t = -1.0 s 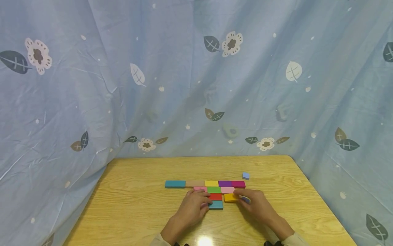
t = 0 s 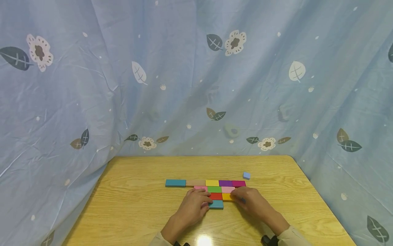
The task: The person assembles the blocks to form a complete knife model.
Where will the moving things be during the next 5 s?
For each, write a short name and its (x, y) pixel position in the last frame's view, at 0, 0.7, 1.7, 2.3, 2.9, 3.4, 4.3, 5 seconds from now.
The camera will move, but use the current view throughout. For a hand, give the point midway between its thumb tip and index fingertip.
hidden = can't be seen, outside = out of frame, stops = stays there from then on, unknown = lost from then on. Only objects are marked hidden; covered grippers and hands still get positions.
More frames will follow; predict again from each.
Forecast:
small light blue square block: (247, 175) (247, 175) (247, 175) (247, 176) (247, 175) (242, 186) (239, 190) (239, 190)
right hand: (233, 200) (234, 200) (253, 172) (251, 175) (251, 176) (245, 186) (242, 190) (241, 190)

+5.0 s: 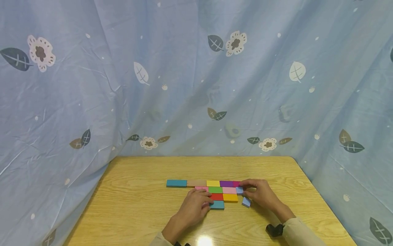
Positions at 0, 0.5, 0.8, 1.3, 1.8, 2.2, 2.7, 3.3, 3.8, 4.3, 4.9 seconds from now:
small light blue square block: (246, 202) (246, 202) (246, 202) (246, 202) (246, 202) (246, 202) (246, 202) (246, 202) (248, 202) (240, 202) (230, 203)
right hand: (242, 191) (243, 190) (249, 188) (267, 201) (259, 201) (254, 199) (250, 201) (250, 202) (252, 201) (245, 202) (232, 202)

